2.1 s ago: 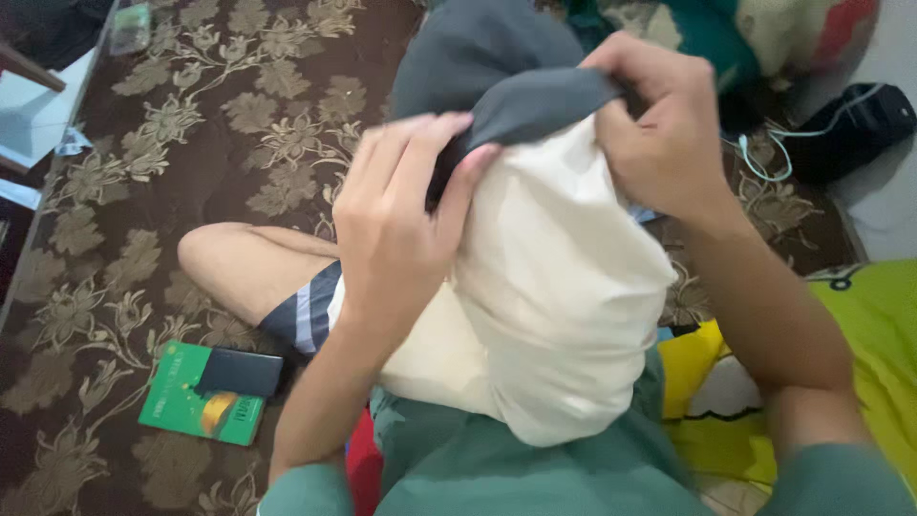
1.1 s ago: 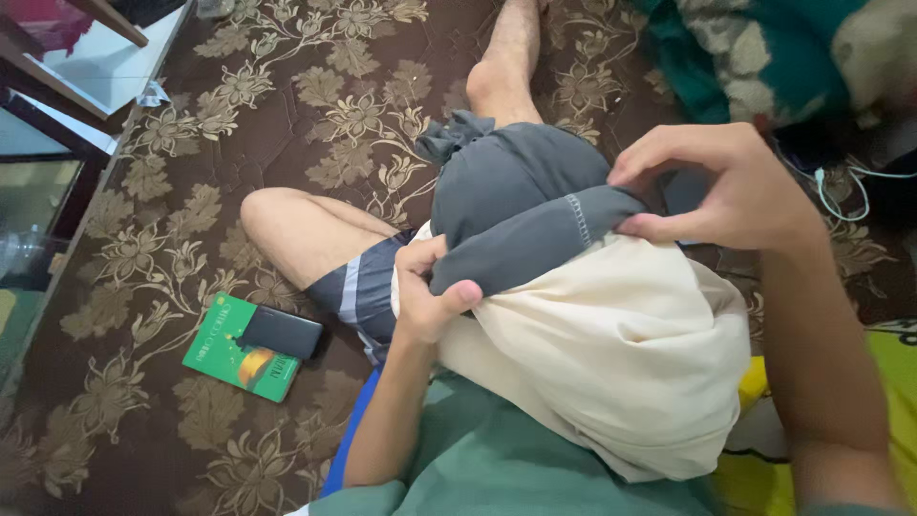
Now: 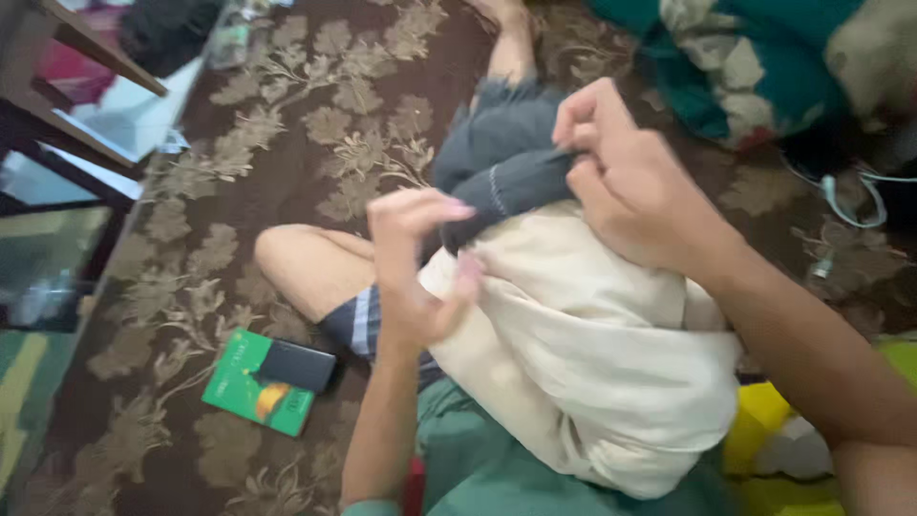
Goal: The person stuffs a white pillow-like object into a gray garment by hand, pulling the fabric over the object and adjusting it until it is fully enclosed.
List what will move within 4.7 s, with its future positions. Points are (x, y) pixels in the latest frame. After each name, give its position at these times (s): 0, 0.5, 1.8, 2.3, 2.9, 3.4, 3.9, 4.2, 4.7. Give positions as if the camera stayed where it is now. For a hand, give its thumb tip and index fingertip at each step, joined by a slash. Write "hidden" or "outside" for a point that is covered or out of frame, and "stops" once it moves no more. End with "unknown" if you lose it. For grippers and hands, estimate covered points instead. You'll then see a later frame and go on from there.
white bolster pillow: (587, 351) (587, 340) (432, 100) (449, 82) (507, 383) (513, 380) (509, 388) (508, 381) (495, 382)
gray fabric bolster cover: (504, 161) (484, 173) hidden hidden (571, 146) (535, 181) (523, 190) (518, 190) (515, 186)
left hand: (471, 245)/(444, 198) (477, 243)/(457, 229) (456, 214)/(290, 114) (346, 137)/(296, 68) (492, 275)/(482, 216) (505, 243)/(502, 200) (500, 205)/(490, 214) (473, 185)/(490, 194) (459, 184)/(462, 195)
right hand: (580, 162)/(567, 128) (589, 210)/(595, 173) (570, 60)/(597, 26) unknown

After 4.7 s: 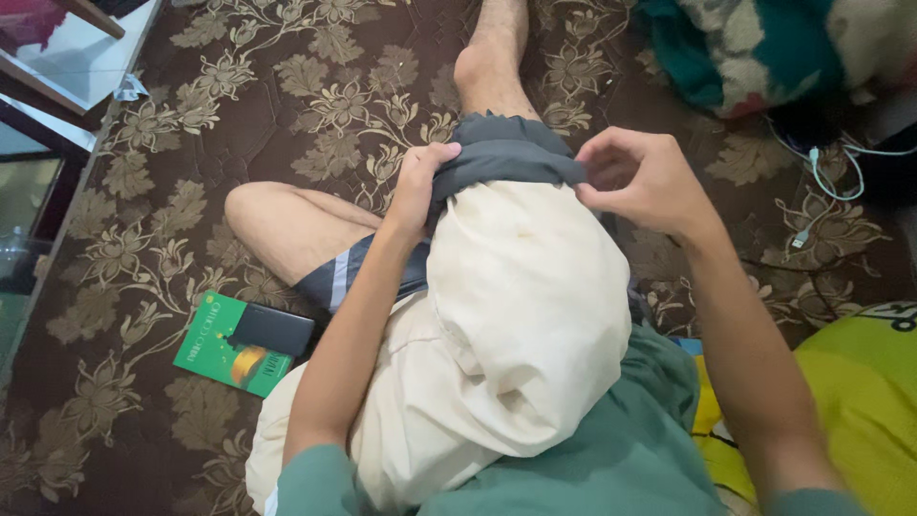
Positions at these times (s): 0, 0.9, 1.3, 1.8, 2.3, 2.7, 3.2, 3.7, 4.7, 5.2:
white bolster pillow: (480, 351) (488, 352) (486, 355) (491, 354) (490, 361) (480, 352) (476, 355) (473, 322) (478, 322) (476, 336)
gray fabric bolster cover: (507, 152) (531, 157) (510, 155) (527, 159) (529, 166) (529, 134) (502, 155) (516, 100) (525, 93) (510, 118)
left hand: (448, 148)/(451, 160) (468, 146)/(490, 176) (478, 142)/(493, 169) (473, 195)/(476, 153) (479, 208)/(469, 175) (468, 186)/(454, 165) (408, 242)/(430, 199) (444, 169)/(420, 158) (456, 175)/(451, 149) (417, 181)/(426, 145)
right hand: (576, 198)/(578, 170) (641, 122)/(651, 71) (546, 193)/(516, 166) (601, 200)/(600, 166) (590, 216)/(594, 184) (592, 176)/(609, 160) (589, 213)/(581, 173) (574, 166)/(610, 172) (572, 182)/(578, 169) (593, 181)/(578, 137)

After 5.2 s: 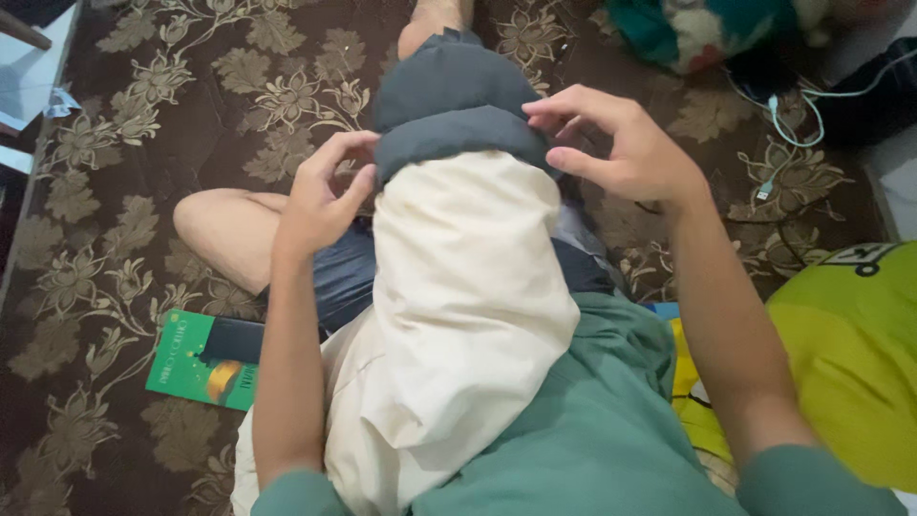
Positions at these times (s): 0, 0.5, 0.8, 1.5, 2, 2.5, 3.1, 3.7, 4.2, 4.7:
white bolster pillow: (447, 330) (451, 354) (448, 346) (450, 350) (450, 353) (455, 356) (458, 364) (452, 364) (448, 344) (448, 326)
gray fabric bolster cover: (458, 103) (471, 129) (470, 113) (469, 130) (469, 128) (474, 132) (491, 131) (475, 138) (474, 120) (466, 105)
left hand: (373, 176)/(378, 139) (419, 211)/(404, 184) (408, 192)/(398, 182) (405, 199)/(393, 173) (409, 195)/(391, 174) (416, 193)/(409, 170) (435, 206)/(447, 173) (439, 230)/(432, 196) (404, 211)/(413, 182) (411, 191)/(386, 180)
right hand: (547, 162)/(528, 117) (540, 188)/(547, 164) (551, 171)/(579, 172) (712, 109)/(665, 144) (680, 105)/(663, 139) (570, 156)/(554, 133) (584, 199)/(569, 163) (551, 205)/(537, 173) (560, 179)/(572, 148) (571, 176)/(564, 140)

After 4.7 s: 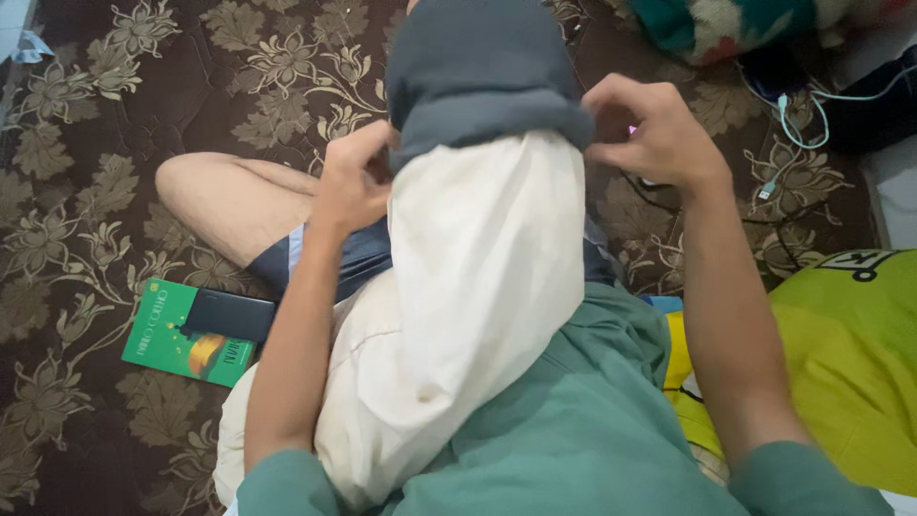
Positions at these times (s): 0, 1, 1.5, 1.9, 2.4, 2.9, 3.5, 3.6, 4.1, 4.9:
white bolster pillow: (451, 308) (423, 291) (423, 301) (437, 334) (444, 346) (455, 331) (442, 332) (441, 331) (423, 312) (428, 309)
gray fabric bolster cover: (483, 75) (466, 52) (434, 71) (429, 106) (447, 113) (489, 71) (468, 92) (473, 81) (462, 59) (466, 64)
left hand: (419, 165)/(393, 152) (391, 150)/(401, 127) (367, 187)/(355, 124) (368, 157)/(360, 145) (397, 218)/(408, 172) (441, 149)/(425, 145) (389, 205)/(395, 161) (388, 183)/(393, 147) (373, 119)/(353, 119) (393, 153)/(399, 128)
right hand: (587, 158)/(584, 119) (529, 167)/(530, 126) (522, 171)/(538, 126) (481, 171)/(460, 135) (481, 205)/(471, 169) (506, 190)/(517, 180) (543, 209)/(534, 167) (543, 203)/(538, 165) (520, 172)/(530, 146) (539, 143)/(562, 143)

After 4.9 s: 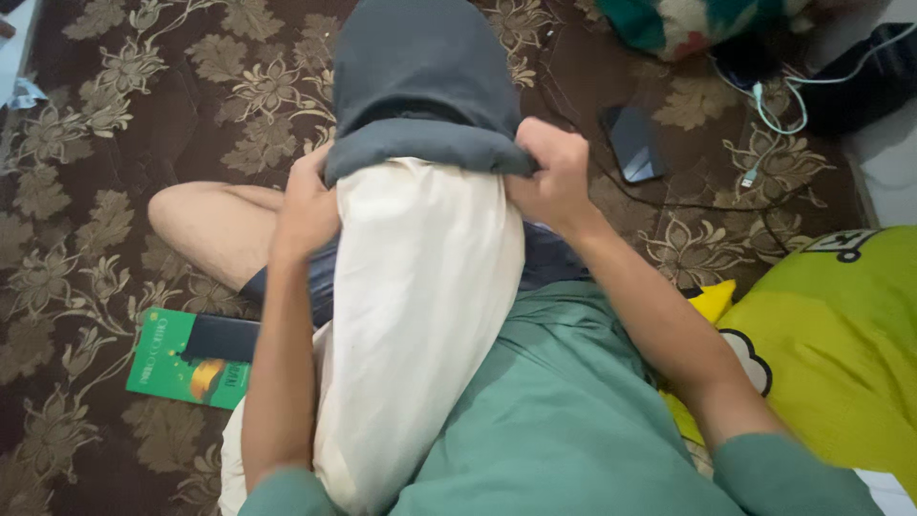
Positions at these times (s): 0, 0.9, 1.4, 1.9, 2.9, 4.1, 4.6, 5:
white bolster pillow: (408, 322) (408, 310) (411, 316) (410, 349) (400, 366) (409, 345) (407, 359) (423, 326)
gray fabric bolster cover: (426, 86) (424, 80) (423, 86) (424, 115) (490, 126) (471, 106) (489, 128) (469, 94)
left hand: (364, 175)/(368, 151) (381, 154)/(352, 152) (358, 195)/(339, 155) (392, 229)/(395, 183) (418, 235)/(420, 169) (408, 225)/(401, 168) (388, 251)/(406, 217) (395, 195)/(393, 160)
right hand: (502, 155)/(523, 153) (493, 196)/(504, 162) (513, 161)/(521, 134) (475, 229)/(471, 181) (511, 248)/(501, 225) (526, 174)/(530, 167) (557, 246)/(570, 194) (545, 206)/(571, 175)

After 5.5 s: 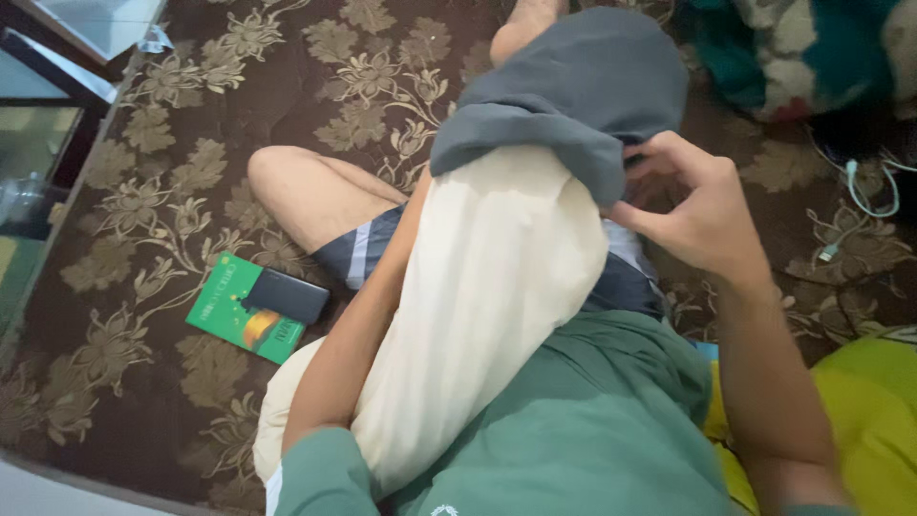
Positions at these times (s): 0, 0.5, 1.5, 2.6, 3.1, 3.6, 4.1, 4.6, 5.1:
white bolster pillow: (473, 301) (468, 313) (479, 356) (467, 359) (470, 325) (456, 204) (460, 272) (482, 272) (493, 300)
gray fabric bolster cover: (573, 97) (561, 94) (581, 132) (574, 125) (583, 108) outside (549, 75) (590, 75) (599, 87)
left hand: (500, 199)/(486, 141) (479, 175)/(477, 133) (490, 256)/(500, 217) (502, 240)/(521, 199) (471, 158)/(468, 148) (454, 7)/(484, 33) (425, 134)/(459, 139) (462, 146)/(462, 111) (509, 178)/(527, 140)
right hand: (612, 213)/(623, 179) (604, 183)/(619, 173) (620, 251)/(610, 205) (592, 226)/(612, 205) (621, 233)/(620, 204) unknown

